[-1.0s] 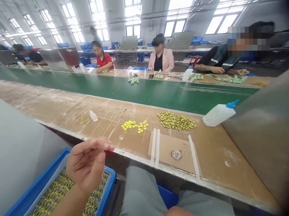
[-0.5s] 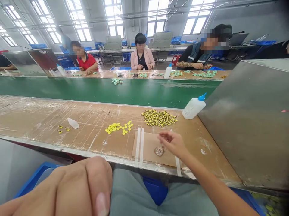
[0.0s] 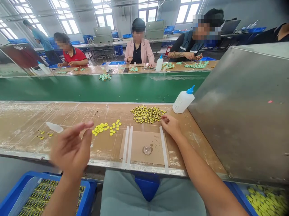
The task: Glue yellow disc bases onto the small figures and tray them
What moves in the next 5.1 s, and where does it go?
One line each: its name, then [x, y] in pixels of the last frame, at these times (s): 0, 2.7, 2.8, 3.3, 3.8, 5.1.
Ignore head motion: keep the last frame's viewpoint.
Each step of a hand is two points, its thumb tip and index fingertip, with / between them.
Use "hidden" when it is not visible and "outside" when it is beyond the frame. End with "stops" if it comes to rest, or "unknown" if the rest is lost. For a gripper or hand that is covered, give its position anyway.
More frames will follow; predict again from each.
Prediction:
yellow disc base: hidden outside [155, 197] [140, 172] [131, 144] [129, 144]
small yellow and black figure: hidden [158, 129] [158, 129] [157, 129] [152, 140] [151, 146]
left hand: [92, 131]/[85, 123] outside/[164, 206] [155, 202]/[155, 193] [140, 173]/[138, 167] [132, 146]/[129, 142] [130, 145]/[129, 141]
right hand: [162, 121]/[160, 118] [156, 130]/[155, 130] [156, 130]/[154, 130] [156, 131]/[155, 131] [154, 140]/[153, 139] [154, 147]/[152, 145]

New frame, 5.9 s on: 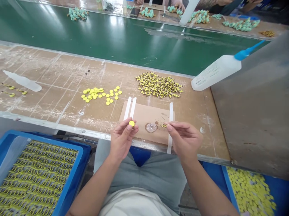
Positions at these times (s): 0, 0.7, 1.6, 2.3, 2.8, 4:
yellow disc base: [132, 124] [148, 141] [148, 141] [147, 142] [150, 145] [160, 184]
small yellow and black figure: [164, 125] [154, 141] [153, 142] [150, 143] [156, 147] [158, 172]
left hand: [132, 125]/[131, 119] [147, 142]/[148, 135] [149, 144]/[148, 136] [148, 144]/[147, 136] [153, 149]/[150, 141] [163, 197]/[157, 147]
right hand: [167, 126]/[171, 126] [159, 141]/[164, 139] [156, 143]/[161, 144] [153, 145]/[156, 145] [157, 149]/[162, 149] [158, 175]/[157, 163]

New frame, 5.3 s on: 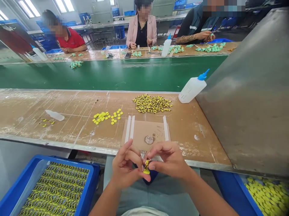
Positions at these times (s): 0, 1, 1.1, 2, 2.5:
yellow disc base: [146, 172] [147, 167] [148, 167] [144, 167] [141, 160]
small yellow and black figure: [147, 164] [147, 160] [148, 160] [144, 159] [142, 156]
left hand: [149, 180]/[128, 139] [148, 177]/[128, 138] [149, 178]/[128, 139] [145, 175]/[128, 139] [142, 166]/[122, 140]
right hand: [148, 168]/[149, 159] [151, 168]/[150, 170] [153, 167]/[152, 170] [153, 170]/[155, 158] [142, 158]/[144, 153]

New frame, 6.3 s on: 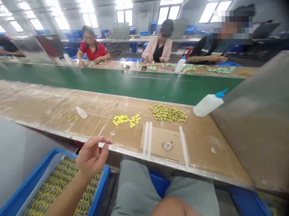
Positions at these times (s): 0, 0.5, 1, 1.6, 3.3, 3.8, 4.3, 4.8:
yellow disc base: hidden hidden hidden hidden hidden [157, 162] [154, 142] [154, 138]
small yellow and black figure: hidden hidden hidden [180, 122] [181, 128] [181, 128] [174, 141] [173, 142]

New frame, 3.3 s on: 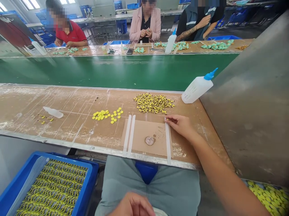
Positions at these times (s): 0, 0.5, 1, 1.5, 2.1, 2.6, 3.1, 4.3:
yellow disc base: hidden [132, 162] [129, 140] [131, 135] [131, 135] [131, 135] [130, 135] [138, 147]
small yellow and black figure: [166, 118] [166, 119] [154, 136] [152, 137] [151, 137] [154, 138] [154, 137] [141, 147]
right hand: [166, 121]/[164, 118] [166, 121]/[167, 119] [157, 138]/[156, 137] [155, 139]/[153, 138] [154, 140]/[153, 139] [157, 139]/[155, 137] [157, 139]/[156, 137] [145, 148]/[145, 146]

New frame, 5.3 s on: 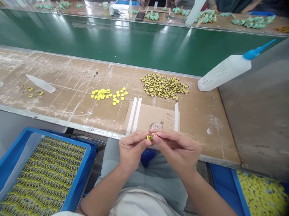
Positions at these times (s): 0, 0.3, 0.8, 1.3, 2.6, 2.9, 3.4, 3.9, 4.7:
yellow disc base: [149, 137] [150, 153] [156, 170] [155, 169] [151, 158] [151, 163] [150, 160] [149, 158] [146, 159]
small yellow and black figure: [152, 137] [152, 148] [155, 163] [153, 161] [150, 150] [150, 153] [149, 151] stops
left hand: [151, 142]/[148, 134] [154, 160]/[148, 147] [158, 180]/[144, 137] [158, 178]/[132, 122] [151, 165]/[123, 122] [152, 166]/[122, 120] [150, 164]/[121, 121] [150, 163]/[126, 120] [148, 166]/[122, 127]
right hand: [155, 137]/[157, 137] [154, 149]/[157, 145] [154, 163]/[158, 157] [154, 162]/[153, 153] [155, 157]/[154, 161] [158, 161]/[156, 169] [157, 160]/[152, 161] [155, 162]/[155, 159] [147, 158]/[147, 146]

